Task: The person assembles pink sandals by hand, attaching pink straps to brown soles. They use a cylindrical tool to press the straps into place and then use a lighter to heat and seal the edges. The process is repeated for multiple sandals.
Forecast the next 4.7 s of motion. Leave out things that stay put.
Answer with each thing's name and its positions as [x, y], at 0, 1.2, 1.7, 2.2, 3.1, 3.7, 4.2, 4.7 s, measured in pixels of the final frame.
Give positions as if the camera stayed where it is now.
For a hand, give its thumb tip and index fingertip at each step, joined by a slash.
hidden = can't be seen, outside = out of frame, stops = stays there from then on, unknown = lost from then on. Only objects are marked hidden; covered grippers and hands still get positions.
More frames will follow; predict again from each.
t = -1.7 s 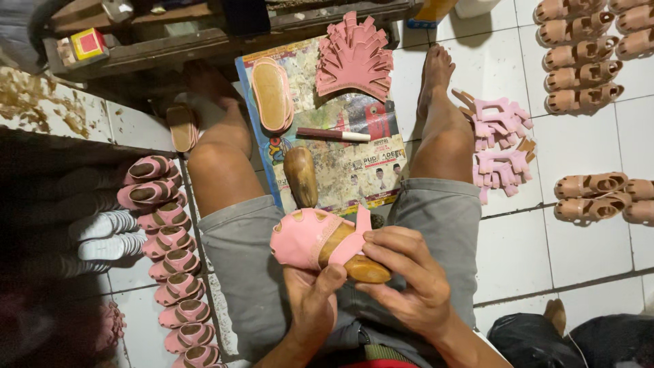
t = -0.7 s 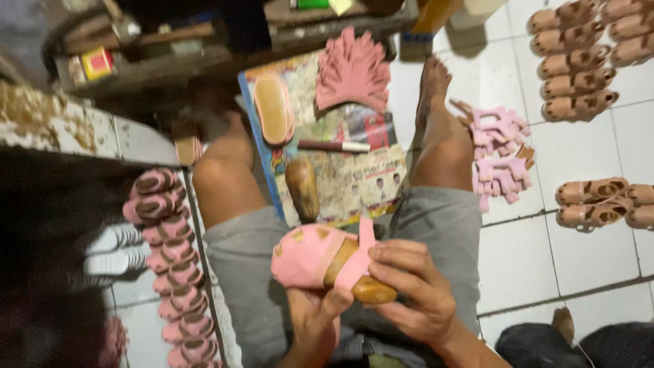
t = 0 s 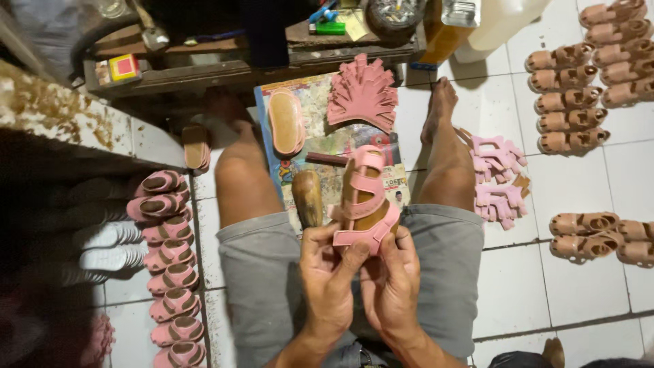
pink sandal on a wooden last: [365, 200] [266, 241] [268, 239] [270, 242] [299, 268] [308, 265] [313, 237] [328, 238]
left hand: [361, 246]/[341, 227] [268, 244]/[261, 236] [273, 246]/[267, 235] [277, 254]/[265, 245] [289, 295]/[282, 278] [292, 300]/[279, 291] [261, 283]/[306, 262] [281, 272]/[327, 258]
right hand: [392, 240]/[382, 230] [265, 229]/[268, 221] [272, 238]/[283, 226] [270, 242]/[275, 229] [293, 274]/[287, 243] [303, 249]/[291, 227] [305, 197]/[296, 207] [318, 198]/[313, 213]

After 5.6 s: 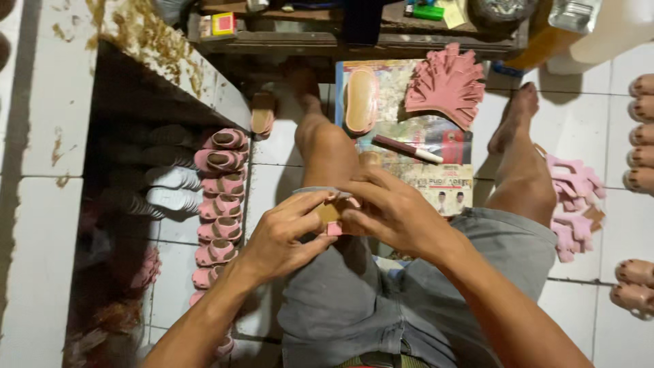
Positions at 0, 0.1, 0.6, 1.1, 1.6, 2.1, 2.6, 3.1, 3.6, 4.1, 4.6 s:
pink sandal on a wooden last: [337, 215] [341, 216] [343, 221] [345, 226] [348, 222] [416, 194] [391, 194] [352, 181] [348, 184] [401, 198] [393, 209]
left hand: [331, 235]/[314, 228] [333, 238]/[315, 230] [335, 241]/[329, 227] [341, 238]/[328, 231] [343, 243]/[340, 222] [382, 243]/[350, 177] [383, 217]/[389, 190] [326, 164]/[366, 159] [320, 166]/[358, 161] [379, 224]/[364, 170] [376, 237]/[363, 185]
right hand: [350, 218]/[341, 185] [345, 211]/[336, 190] [339, 210]/[339, 201] [352, 228]/[340, 202] [348, 213]/[343, 185] [421, 229]/[399, 195] [397, 221]/[403, 186] [426, 226]/[417, 205] [406, 229]/[400, 211] [404, 227]/[395, 192] [398, 240]/[400, 199]

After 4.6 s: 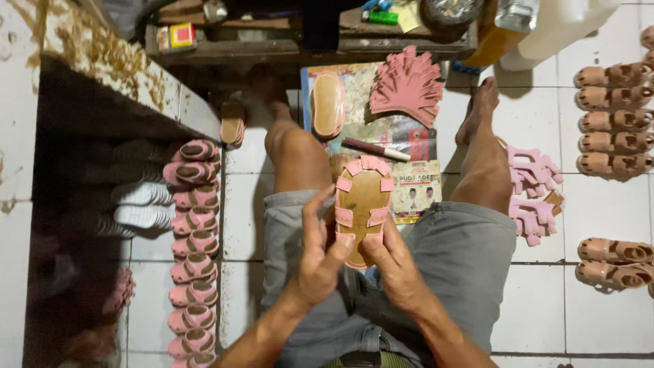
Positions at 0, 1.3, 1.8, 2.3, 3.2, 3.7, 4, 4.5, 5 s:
pink sandal on a wooden last: [362, 210] [378, 299] [373, 304] [295, 247] [291, 188] [300, 180] [308, 179] stops
maroon cylindrical tool with white end: [376, 149] [376, 149] [376, 149] [370, 148] [366, 183] [356, 192] [305, 212] [331, 209] [364, 202]
left hand: [346, 238]/[331, 188] [385, 279]/[374, 279] [339, 267]/[372, 259] [259, 258]/[293, 216] [275, 173]/[284, 152] [285, 158]/[302, 144] [294, 157]/[309, 146] [293, 156]/[311, 146] [296, 161]/[310, 150]
right hand: [369, 239]/[369, 199] [402, 289]/[388, 269] [401, 258]/[375, 252] [371, 162]/[375, 127] [377, 203]/[356, 199] [368, 211]/[350, 199] [325, 233]/[319, 204] [344, 223]/[336, 198] [370, 218]/[366, 198]

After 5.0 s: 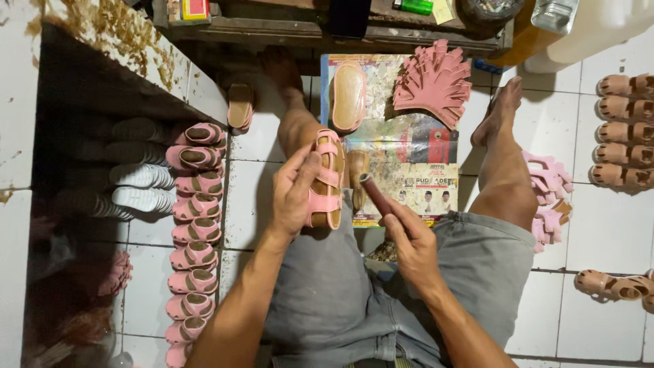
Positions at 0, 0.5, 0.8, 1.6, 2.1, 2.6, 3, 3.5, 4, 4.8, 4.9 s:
pink sandal on a wooden last: [324, 180] [322, 180] [313, 178] [293, 183] [311, 168] [305, 176] [302, 177] [304, 183] [321, 172] [317, 175] [317, 176]
maroon cylindrical tool with white end: [381, 202] [385, 209] [346, 180] [397, 178] [411, 192] [371, 191] [362, 196] [363, 201] stops
left hand: [316, 156]/[330, 144] [306, 155]/[323, 142] [300, 156]/[318, 147] [261, 167]/[290, 153] [289, 142]/[306, 130] [280, 159]/[294, 139] [269, 159]/[290, 141] [273, 160]/[299, 149] [307, 150]/[317, 137] [297, 158]/[306, 138] [296, 160]/[307, 140]
right hand: [386, 219]/[383, 198] [359, 233]/[371, 219] [324, 211]/[338, 202] [396, 195]/[380, 193] [410, 207]/[399, 197] [376, 201]/[368, 197] [363, 202]/[355, 198] [358, 206]/[352, 197] stops

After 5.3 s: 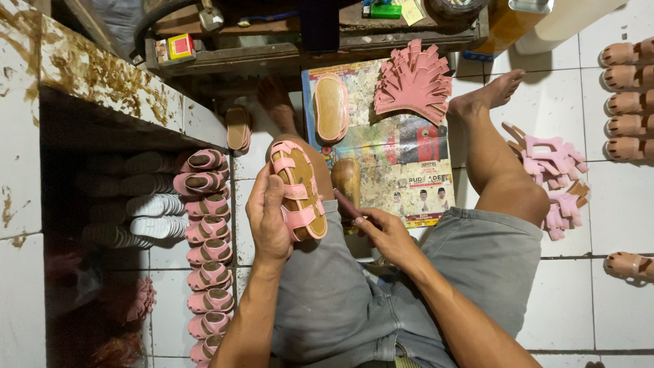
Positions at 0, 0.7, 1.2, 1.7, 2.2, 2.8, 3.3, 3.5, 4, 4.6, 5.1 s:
pink sandal on a wooden last: [298, 190] [297, 191] [295, 192] [293, 188] [308, 184] [309, 184] [308, 185] [307, 185] [307, 185] [307, 186] [295, 206]
maroon cylindrical tool with white end: [354, 210] [355, 208] [355, 208] [355, 213] [354, 212] [355, 211] [355, 211] [355, 211] [354, 209] [356, 210] [376, 193]
left hand: [273, 178]/[290, 159] [270, 176]/[284, 154] [268, 181]/[285, 158] [259, 168]/[289, 157] [292, 177]/[290, 149] [293, 178]/[290, 148] [292, 178]/[289, 149] [292, 177]/[289, 148] [292, 178]/[288, 148] [291, 180]/[289, 151] [264, 179]/[298, 171]
right hand: [351, 215]/[347, 207] [355, 209]/[349, 204] [355, 210]/[351, 205] [352, 212]/[349, 208] [353, 212]/[348, 207] [353, 214]/[350, 209] [354, 213]/[350, 208] [354, 213]/[351, 207] [352, 215]/[351, 207] [355, 214]/[352, 207] [380, 201]/[375, 189]

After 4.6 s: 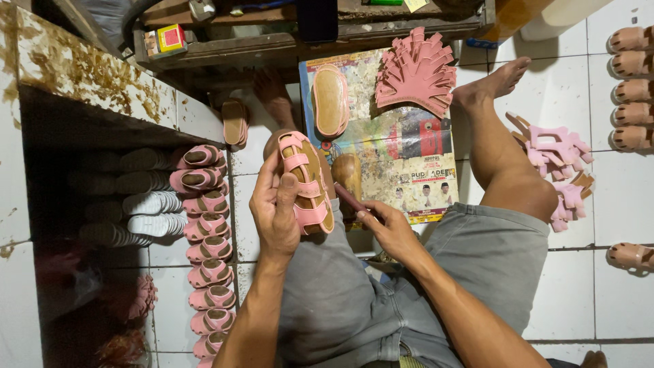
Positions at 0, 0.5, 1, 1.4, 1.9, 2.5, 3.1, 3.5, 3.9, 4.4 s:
pink sandal on a wooden last: [306, 184] [293, 205] [313, 202] [315, 202] [324, 200] [326, 208] [329, 209] [330, 210] [324, 206] [317, 211]
maroon cylindrical tool with white end: [357, 205] [377, 188] [371, 214] [372, 217] [361, 237] [359, 230] [380, 225] [376, 228] [367, 237] [389, 224]
left hand: [289, 179]/[286, 148] [261, 178]/[296, 169] [298, 186]/[312, 167] [304, 181]/[317, 162] [314, 181]/[325, 162] [315, 184]/[327, 165] [321, 188]/[334, 171] [325, 190]/[335, 172] [317, 187]/[330, 170] [306, 193]/[314, 173]
right hand: [355, 210]/[353, 203] [381, 197]/[376, 183] [379, 227]/[374, 203] [376, 229]/[367, 205] [370, 239]/[363, 218] [373, 234]/[362, 214] [388, 234]/[380, 211] [385, 236]/[377, 213] [373, 246]/[366, 223] [392, 237]/[387, 213]

